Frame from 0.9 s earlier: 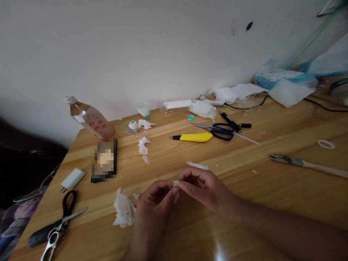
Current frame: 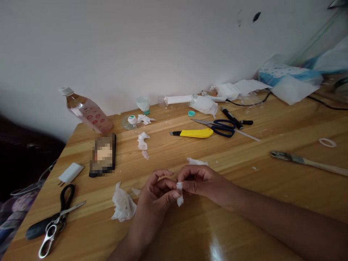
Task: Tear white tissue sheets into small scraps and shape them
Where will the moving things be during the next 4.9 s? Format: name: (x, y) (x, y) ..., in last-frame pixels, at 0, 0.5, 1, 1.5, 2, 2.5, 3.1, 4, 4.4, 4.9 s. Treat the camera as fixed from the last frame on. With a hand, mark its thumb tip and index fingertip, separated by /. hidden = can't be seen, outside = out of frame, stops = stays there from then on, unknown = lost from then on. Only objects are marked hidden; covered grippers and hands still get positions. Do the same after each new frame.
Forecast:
petal-shaped white tissue piece: (179, 194) (180, 196) (183, 201) (182, 200) (178, 192) (177, 189) (176, 187) (174, 185) (170, 183) (170, 177)
left hand: (181, 191)/(171, 176) (181, 192)/(173, 174) (185, 199)/(177, 175) (184, 196)/(175, 172) (182, 189)/(171, 170) (179, 184)/(168, 168) (178, 182)/(168, 168) (175, 181)/(171, 175) (172, 177)/(168, 176) (164, 169)/(168, 172)
right hand: (180, 186)/(181, 188) (182, 189)/(175, 185) (182, 195)/(179, 194) (182, 193)/(181, 192) (179, 186)/(176, 187) (178, 183)/(174, 184) (178, 181)/(176, 183) (180, 182)/(182, 184) (192, 160)/(192, 161) (186, 176)/(189, 184)

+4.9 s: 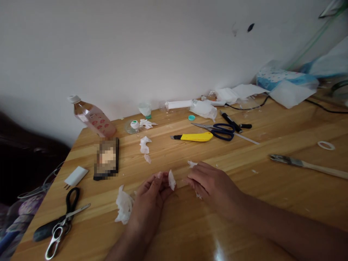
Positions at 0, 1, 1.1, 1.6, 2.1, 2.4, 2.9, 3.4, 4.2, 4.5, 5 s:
petal-shaped white tissue piece: (172, 180) (181, 185) (181, 182) (179, 179) (176, 178) (175, 177) (150, 201) (125, 258) stops
small white tissue scrap: (138, 194) (138, 194) (138, 194) (138, 194) (138, 194) hidden hidden hidden hidden (184, 212) (200, 223)
left hand: (166, 172)/(170, 175) (182, 192)/(176, 174) (183, 191)/(174, 173) (177, 183)/(170, 172) (176, 182)/(170, 172) (170, 183)/(164, 172) (152, 211)/(133, 215) outside/(107, 256) (183, 224)/(193, 222) (200, 231)/(209, 214) (186, 228)/(198, 209)
right hand: (187, 179)/(190, 187) (181, 177)/(184, 183) (183, 174)/(185, 181) (186, 163)/(179, 172) (186, 167)/(183, 173) (188, 168)/(193, 183) (208, 168)/(207, 181) (221, 258)/(188, 232) (223, 234)/(207, 230) (214, 224)/(196, 216) (214, 224)/(198, 215)

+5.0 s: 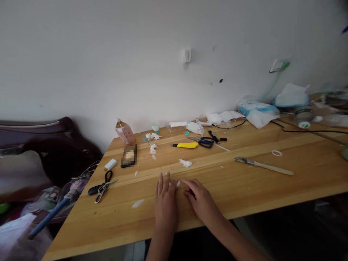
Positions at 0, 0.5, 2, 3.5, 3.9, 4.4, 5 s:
petal-shaped white tissue piece: (138, 204) (138, 204) (138, 204) hidden (140, 192) stops
large crumpled white tissue: hidden (197, 221) (193, 190) hidden hidden hidden hidden
small white tissue scrap: (178, 183) (136, 180) stops
left hand: (172, 191)/(180, 181) (195, 213)/(197, 210) (136, 224)/(140, 211) (140, 200)/(148, 188) (140, 194)/(145, 183) (134, 190)/(140, 182) (129, 204)/(137, 195)
right hand: (189, 191)/(179, 182) (209, 221)/(192, 209) (197, 192)/(188, 191) (183, 187)/(186, 189) (179, 178)/(181, 176) (191, 184)/(195, 186) (190, 204)/(192, 211)

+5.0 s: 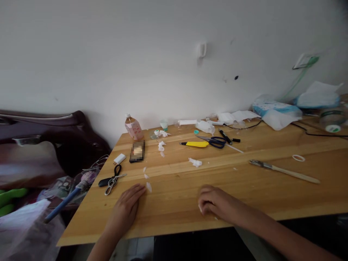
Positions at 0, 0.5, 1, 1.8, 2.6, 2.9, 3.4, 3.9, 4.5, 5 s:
small crumpled white tissue: (195, 162) (195, 162) (195, 162) (195, 162) (211, 186) (191, 169) (198, 167) (205, 174) (211, 156) (212, 157)
left hand: (138, 198)/(146, 190) (135, 194)/(140, 184) (133, 193)/(135, 182) (132, 192)/(135, 182) (133, 191)/(135, 182) stops
right hand: (200, 204)/(203, 211) (188, 183)/(190, 183) (205, 160)/(205, 158) (197, 156)/(197, 153) (205, 184)/(208, 184) (190, 172)/(191, 171) (199, 167)/(200, 164) (202, 166)/(202, 163) (203, 161)/(203, 157) (210, 155)/(212, 154)

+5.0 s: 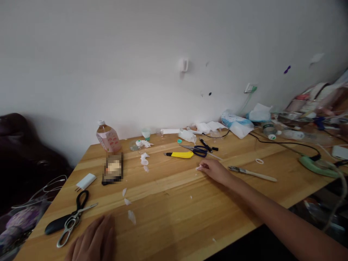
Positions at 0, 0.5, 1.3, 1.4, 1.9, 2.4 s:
small crumpled white tissue: (199, 168) (194, 173) (195, 184) (195, 186) (195, 194) (218, 162)
right hand: (197, 166)/(198, 164) (196, 174)/(196, 177) (189, 174)/(189, 170) (190, 163)/(190, 159) (199, 198)/(195, 197) (217, 169)/(216, 170)

